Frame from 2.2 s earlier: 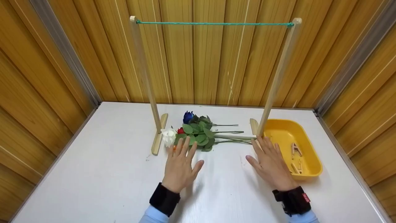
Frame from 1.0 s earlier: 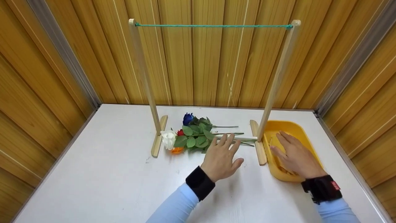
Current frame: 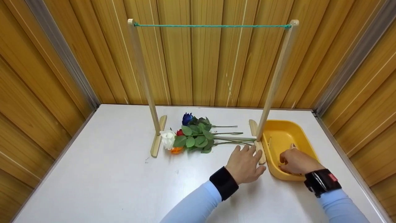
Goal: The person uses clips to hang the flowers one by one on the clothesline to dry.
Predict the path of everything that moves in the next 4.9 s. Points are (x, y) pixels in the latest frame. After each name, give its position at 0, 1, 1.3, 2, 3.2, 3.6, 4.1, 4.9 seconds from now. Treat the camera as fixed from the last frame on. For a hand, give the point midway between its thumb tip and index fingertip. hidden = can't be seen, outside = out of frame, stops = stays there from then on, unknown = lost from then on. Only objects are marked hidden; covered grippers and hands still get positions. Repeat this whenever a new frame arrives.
beige plastic clip: hidden hidden (281, 150) (248, 150) (240, 152) (237, 149) (237, 148) (249, 145)
left hand: (266, 160) (259, 160) (255, 159) (246, 154) (239, 158) (238, 155) (236, 157) (235, 159)
right hand: (284, 169) (284, 166) (283, 154) (251, 148) (241, 148) (242, 148) (240, 150) (249, 150)

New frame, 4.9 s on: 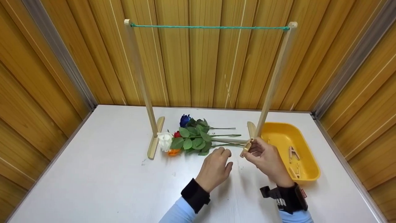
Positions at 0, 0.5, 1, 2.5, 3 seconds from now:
white rose with leafy stem: (192, 138) (192, 138) (192, 138) (190, 130) (191, 125)
beige plastic clip: (247, 147) (255, 144) stops
left hand: (233, 162) (223, 152) (221, 142) (219, 132) (222, 127)
right hand: (247, 153) (256, 149) stops

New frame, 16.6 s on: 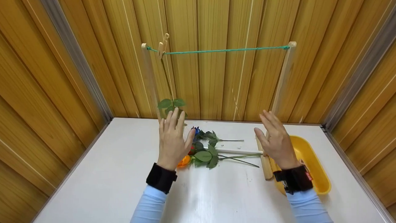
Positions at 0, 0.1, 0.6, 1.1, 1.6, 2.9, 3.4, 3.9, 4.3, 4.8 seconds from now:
beige plastic clip: hidden hidden (306, 185) (306, 185) (306, 185) hidden hidden (277, 161) (263, 159) (263, 157)
left hand: (191, 122) (193, 127) (201, 146) (206, 154) (214, 159) (256, 178) (253, 175) (249, 171) (248, 170) (234, 168)
right hand: (262, 124) (261, 129) (258, 149) (261, 156) (271, 155) (298, 186) (296, 172) (280, 162) (267, 162) (267, 159)

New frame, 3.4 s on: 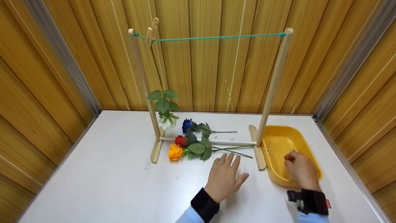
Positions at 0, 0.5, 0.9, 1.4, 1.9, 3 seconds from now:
red rose with leafy stem: (202, 146) (202, 146) (202, 146) (202, 146) (201, 146) (204, 134)
beige plastic clip: hidden (270, 151) (257, 150) (257, 148) (258, 148) (263, 146)
left hand: (247, 166) (243, 162) (241, 161) (227, 159) (221, 153) (221, 140)
right hand: (289, 161) (273, 152) (261, 153) (260, 150) (260, 150) (265, 149)

